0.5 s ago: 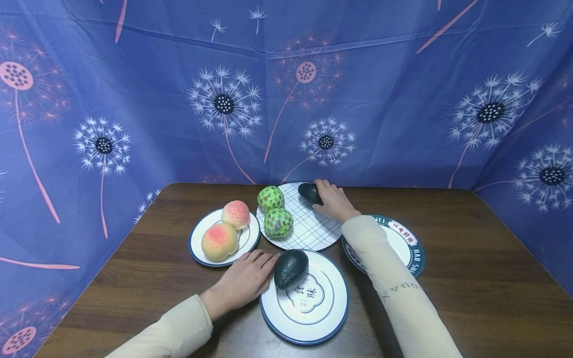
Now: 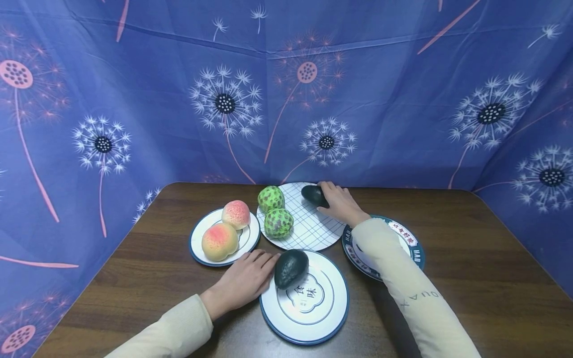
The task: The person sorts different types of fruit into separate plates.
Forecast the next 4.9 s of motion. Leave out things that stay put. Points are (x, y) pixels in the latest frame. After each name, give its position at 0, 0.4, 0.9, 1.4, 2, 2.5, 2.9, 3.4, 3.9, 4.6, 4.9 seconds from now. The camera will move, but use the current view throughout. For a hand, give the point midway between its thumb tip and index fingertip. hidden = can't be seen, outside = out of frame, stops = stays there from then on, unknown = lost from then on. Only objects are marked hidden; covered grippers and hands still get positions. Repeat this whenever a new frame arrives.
dark green avocado: (315, 196) (316, 200) (319, 208) (319, 217) (321, 231) (319, 243) (321, 252) (323, 263) (320, 277) (318, 291) (317, 292)
right hand: (324, 196) (325, 201) (327, 210) (328, 219) (329, 234) (328, 245) (329, 257) (332, 268) (330, 281) (326, 294) (325, 293)

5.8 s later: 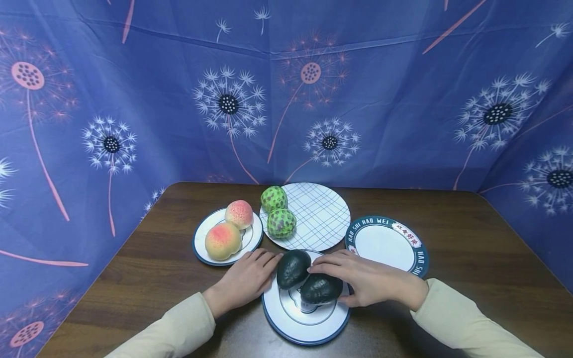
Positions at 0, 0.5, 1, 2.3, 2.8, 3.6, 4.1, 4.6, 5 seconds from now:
green spotted custard apple: (281, 224) (281, 224) (281, 224) (281, 224) (284, 223) (284, 224) (286, 223) (295, 216) (309, 211)
left hand: (283, 270) (282, 263) (279, 243) (290, 223) (292, 223) (292, 225) (294, 225) (304, 219) (318, 213)
right hand: (329, 291) (341, 279) (358, 256) (419, 241) (423, 245) stops

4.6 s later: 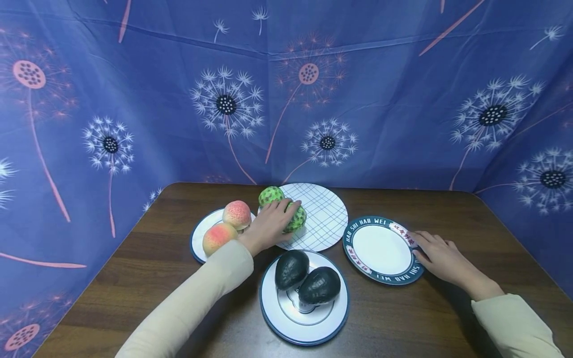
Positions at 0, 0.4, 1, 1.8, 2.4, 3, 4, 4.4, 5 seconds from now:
green spotted custard apple: (294, 217) (307, 212) (333, 210) (360, 213) (374, 219) (382, 229) (377, 232) (372, 229) (372, 229)
left hand: (303, 220) (316, 214) (342, 212) (369, 216) (383, 222) (390, 232) (384, 231) (381, 224) (347, 205)

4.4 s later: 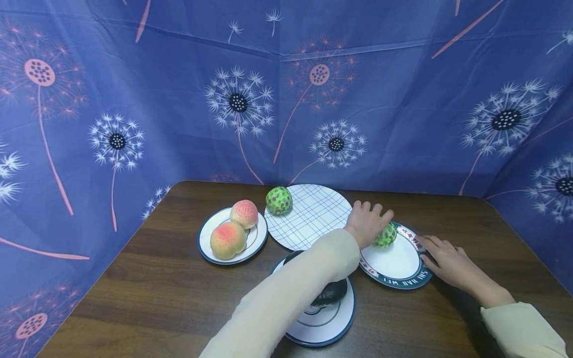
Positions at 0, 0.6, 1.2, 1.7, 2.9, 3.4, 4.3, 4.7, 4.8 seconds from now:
green spotted custard apple: (279, 201) (279, 201) (279, 201) hidden (284, 200) (285, 200) (296, 198) (305, 198) (308, 198)
left hand: (389, 226) (355, 206) (319, 201) (299, 199) (293, 200) (292, 199) (306, 200) (316, 202) (319, 202)

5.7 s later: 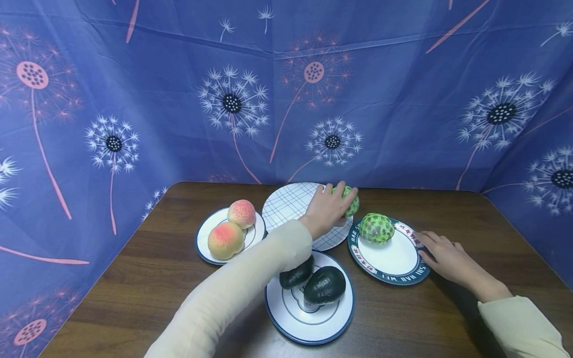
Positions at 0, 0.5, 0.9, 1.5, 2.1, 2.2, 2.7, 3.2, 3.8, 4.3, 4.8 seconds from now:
green spotted custard apple: (346, 201) (366, 206) (381, 212) (400, 236) (403, 254) (402, 255) (398, 257) stops
left hand: (359, 206) (380, 212) (396, 219) (415, 243) (419, 262) (418, 264) (415, 266) (413, 268) (415, 268) (410, 256) unknown

